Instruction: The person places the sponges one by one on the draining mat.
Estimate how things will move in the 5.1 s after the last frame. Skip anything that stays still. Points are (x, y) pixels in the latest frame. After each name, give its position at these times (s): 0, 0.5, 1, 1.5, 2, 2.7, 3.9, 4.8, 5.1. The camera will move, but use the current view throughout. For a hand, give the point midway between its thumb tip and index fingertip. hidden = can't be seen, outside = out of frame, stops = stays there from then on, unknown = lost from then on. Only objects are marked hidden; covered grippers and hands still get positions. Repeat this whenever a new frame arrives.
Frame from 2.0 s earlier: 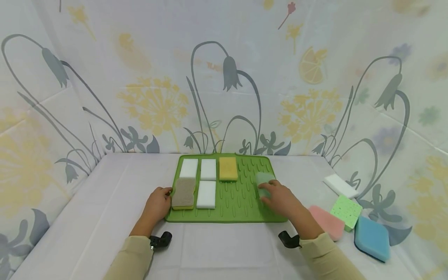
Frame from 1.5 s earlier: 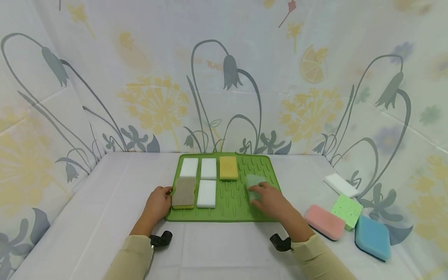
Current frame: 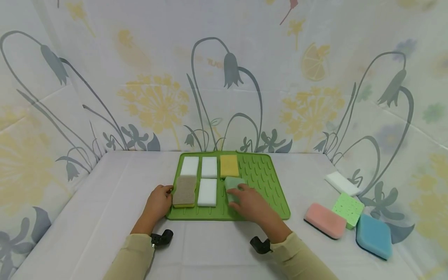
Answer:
right hand: (230, 197) (223, 198) (221, 199) (222, 199) (228, 197) (251, 195) (288, 203) (314, 215) (316, 219)

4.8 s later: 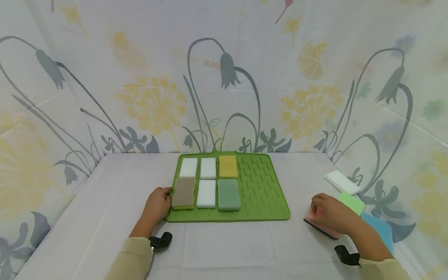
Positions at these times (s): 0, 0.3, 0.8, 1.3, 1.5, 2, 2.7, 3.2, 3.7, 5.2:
pink sponge: (325, 221) (325, 221) (323, 220) (316, 215) (312, 212) (305, 203) (294, 194) (288, 189) (278, 181) (253, 168)
right hand: (314, 215) (316, 218) (317, 217) (312, 213) (309, 208) (301, 198) (290, 188) (285, 181) (275, 174) (251, 162)

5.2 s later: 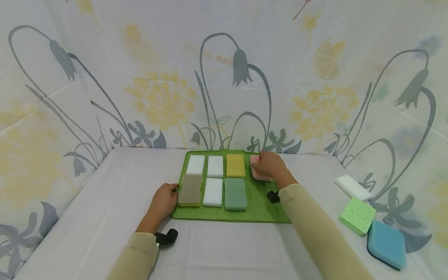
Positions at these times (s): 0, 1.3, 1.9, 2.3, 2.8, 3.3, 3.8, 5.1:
right hand: (259, 162) (253, 157) (254, 158) (259, 161) (265, 166) (278, 170) (291, 178) (329, 202)

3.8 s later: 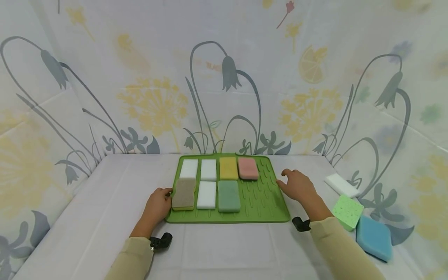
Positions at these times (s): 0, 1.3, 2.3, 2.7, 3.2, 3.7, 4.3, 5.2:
light green porous sponge: (347, 212) (347, 212) (347, 212) (346, 211) (341, 209) (330, 206) (311, 201) (290, 193)
right hand: (282, 178) (318, 200) (329, 207) (333, 209) (329, 210) (316, 208) (299, 204) (280, 199)

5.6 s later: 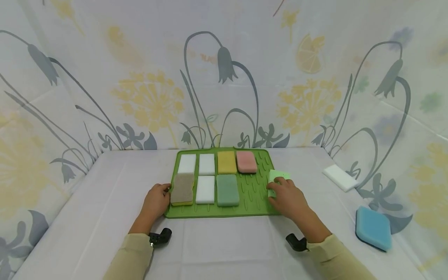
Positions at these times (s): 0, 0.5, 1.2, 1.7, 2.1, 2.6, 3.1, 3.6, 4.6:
light green porous sponge: (279, 184) (267, 185) (254, 185) (251, 187) stops
right hand: (270, 192) (258, 194) (247, 194) (244, 196) (244, 196) (245, 197) (252, 193) (269, 180) (301, 173)

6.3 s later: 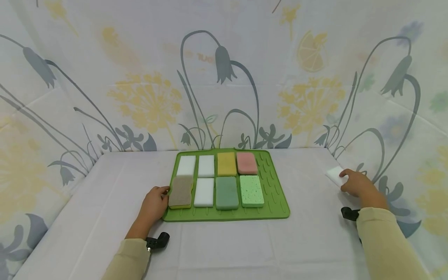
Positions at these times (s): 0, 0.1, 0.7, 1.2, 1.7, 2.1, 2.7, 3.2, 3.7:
white sponge: (343, 179) (343, 179) (340, 178) (329, 177) (320, 174) (311, 173) (297, 170) (288, 168) (278, 166)
right hand: (344, 182) (344, 182) (339, 180) (328, 177) (317, 175) (308, 172) (295, 169) (286, 167) (278, 165)

